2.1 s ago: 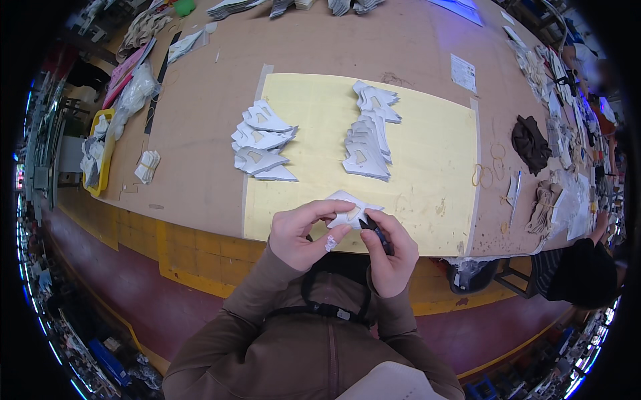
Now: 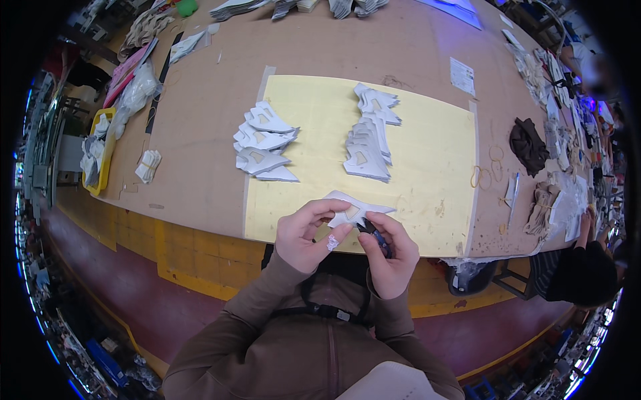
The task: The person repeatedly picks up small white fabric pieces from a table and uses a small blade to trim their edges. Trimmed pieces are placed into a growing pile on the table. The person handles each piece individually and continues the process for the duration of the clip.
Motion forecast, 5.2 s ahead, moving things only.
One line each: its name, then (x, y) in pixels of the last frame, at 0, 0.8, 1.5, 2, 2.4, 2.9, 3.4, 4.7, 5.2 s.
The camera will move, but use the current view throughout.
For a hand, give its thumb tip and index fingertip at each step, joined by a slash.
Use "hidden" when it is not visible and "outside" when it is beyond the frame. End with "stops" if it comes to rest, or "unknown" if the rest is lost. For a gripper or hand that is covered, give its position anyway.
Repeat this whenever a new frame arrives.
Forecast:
black thread snips: (375, 233) (403, 224) (406, 233) (388, 234) (371, 235) (389, 239) (384, 231) (366, 219) (366, 220)
white fabric piece with cutout: (356, 210) (290, 166) (268, 162) stops
white fabric piece with cutout: (366, 163) (366, 163) (366, 163) (366, 163) (366, 163) (365, 162) (358, 185) (366, 204) (366, 204)
left hand: (346, 231)/(345, 204) (284, 178)/(277, 155) (250, 163)/(230, 144) (364, 229)/(368, 220) (336, 224)/(339, 223) (355, 168)/(339, 155) (345, 192)/(337, 182) (351, 223)/(355, 200) (354, 224)/(353, 200)
right hand: (362, 234)/(369, 215) (398, 225)/(404, 205) (397, 234)/(404, 217) (373, 230)/(379, 218) (367, 239)/(371, 226) (377, 241)/(384, 225) (377, 234)/(382, 216) (368, 225)/(368, 206) (370, 224)/(369, 210)

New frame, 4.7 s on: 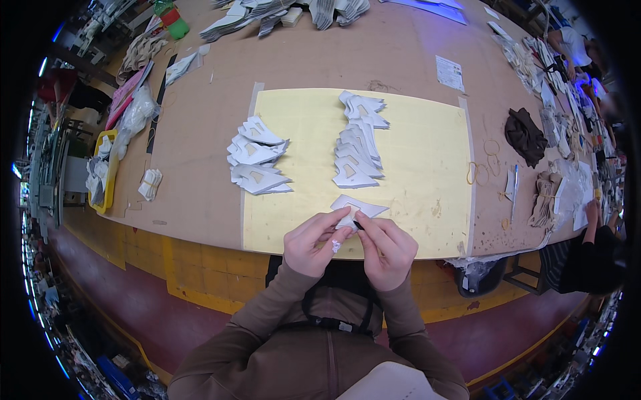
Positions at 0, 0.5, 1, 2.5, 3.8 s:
left hand: (345, 231)/(346, 208) (347, 232)/(346, 208) (340, 221)/(334, 197) (341, 235)/(341, 209) (346, 234)/(341, 209)
right hand: (362, 232)/(360, 213) (364, 231)/(361, 217) (368, 257)/(368, 242) (366, 241)/(367, 222) (366, 241)/(364, 225)

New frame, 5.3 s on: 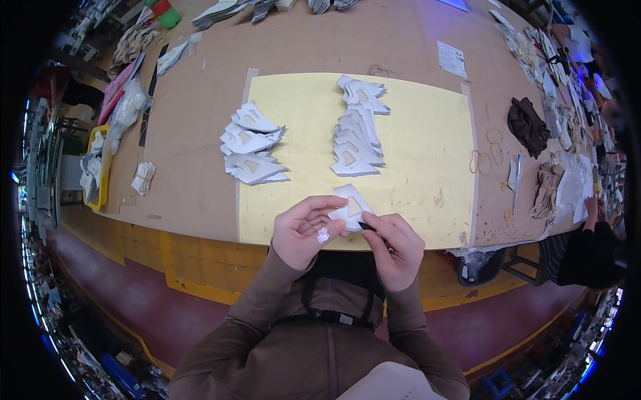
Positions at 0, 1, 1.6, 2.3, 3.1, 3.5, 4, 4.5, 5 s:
black thread snips: (368, 227) (368, 227) (367, 226) (380, 220) (399, 226) (366, 226) (364, 229) (449, 220) (388, 228)
white fabric piece with cutout: (353, 207) (351, 206) (350, 204) (353, 204) (282, 163) (256, 160) stops
left hand: (338, 225)/(341, 199) (338, 224)/(338, 197) (337, 224)/(335, 197) (340, 222)/(335, 194) (273, 179)/(263, 158) (328, 221)/(334, 199) (343, 222)/(340, 215) (353, 216)/(369, 206) (371, 229)/(370, 223)
right hand: (367, 234)/(365, 213) (366, 231)/(365, 213) (365, 232)/(364, 211) (370, 230)/(369, 217) (387, 234)/(389, 228) (357, 230)/(368, 205) (364, 237)/(368, 220) (435, 218)/(449, 200) (387, 233)/(391, 216)

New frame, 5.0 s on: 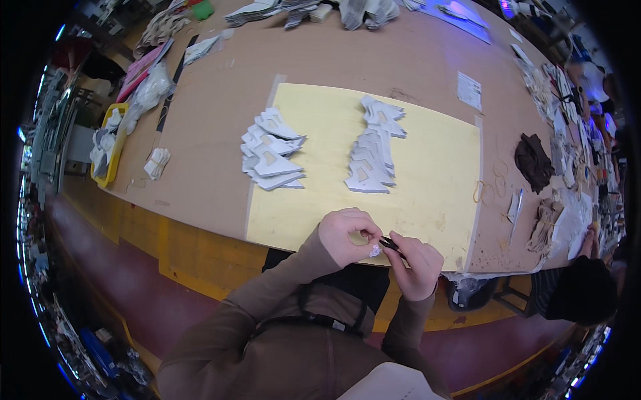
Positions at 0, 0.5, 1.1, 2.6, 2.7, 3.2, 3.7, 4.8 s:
black thread snips: (392, 245) (444, 257) (408, 253) (376, 223) (375, 223) (383, 227) (376, 230) (371, 226)
white fabric piece with cutout: (365, 178) (365, 178) (365, 178) (364, 202) (364, 203) (367, 211) stops
left hand: (375, 244)/(375, 238) (317, 208)/(314, 208) (343, 189)/(336, 191) (352, 223)/(357, 198) (351, 221)/(356, 197) (352, 230)/(359, 205) (349, 231)/(355, 204) (348, 231)/(352, 209)
right hand: (389, 249)/(396, 234) (431, 254)/(442, 241) (396, 250)/(405, 234) (372, 230)/(379, 208) (371, 229)/(378, 207) (374, 233)/(383, 211) (372, 237)/(376, 214) (372, 233)/(373, 213)

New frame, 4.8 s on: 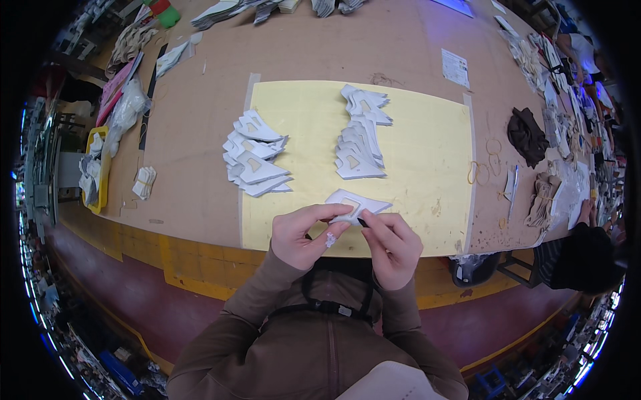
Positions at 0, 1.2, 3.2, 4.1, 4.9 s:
black thread snips: (364, 223) (376, 228) (370, 239) (368, 225) (371, 225)
white fabric piece with cutout: (355, 207) (350, 198) (257, 152) stops
white fabric piece with cutout: (358, 165) (358, 165) (357, 165) (358, 205) (357, 205)
left hand: (342, 230)/(342, 207) (342, 220)/(339, 193) (350, 179)/(338, 161) (344, 217)/(332, 187) (346, 224)/(344, 201)
right hand: (365, 229)/(364, 211) (364, 230)/(368, 206) (367, 247)/(364, 225) (364, 231)/(368, 209) (365, 232)/(369, 210)

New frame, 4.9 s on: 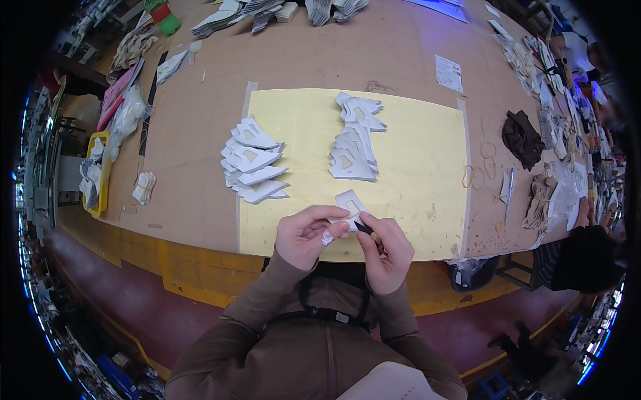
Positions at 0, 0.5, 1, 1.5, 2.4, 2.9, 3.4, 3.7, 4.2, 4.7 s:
black thread snips: (366, 229) (361, 229) (362, 228) (369, 228) (344, 231) (363, 248) (360, 251) (360, 249) (361, 247) (358, 216)
white fabric piece with cutout: (352, 210) (349, 209) (348, 208) (348, 210) (346, 198) (262, 166) stops
white fabric piece with cutout: (350, 166) (350, 166) (350, 166) (350, 166) (350, 166) (350, 166) (350, 166) (350, 166) (351, 168) (343, 198)
left hand: (340, 229)/(339, 206) (340, 230)/(344, 209) (340, 230)/(341, 209) (337, 232)/(336, 211) (328, 218)/(329, 198) (257, 187)/(253, 169) (336, 175)/(322, 152) (337, 181)/(323, 161) (339, 180)/(326, 175) (336, 213)/(324, 211)
right hand: (360, 236)/(363, 214) (359, 237)/(360, 214) (357, 235)/(359, 212) (354, 234)/(354, 214) (339, 248)/(327, 225) (358, 254)/(351, 231) (352, 256)/(348, 234) (353, 254)/(348, 232) (353, 253)/(349, 230) (357, 223)/(358, 202)

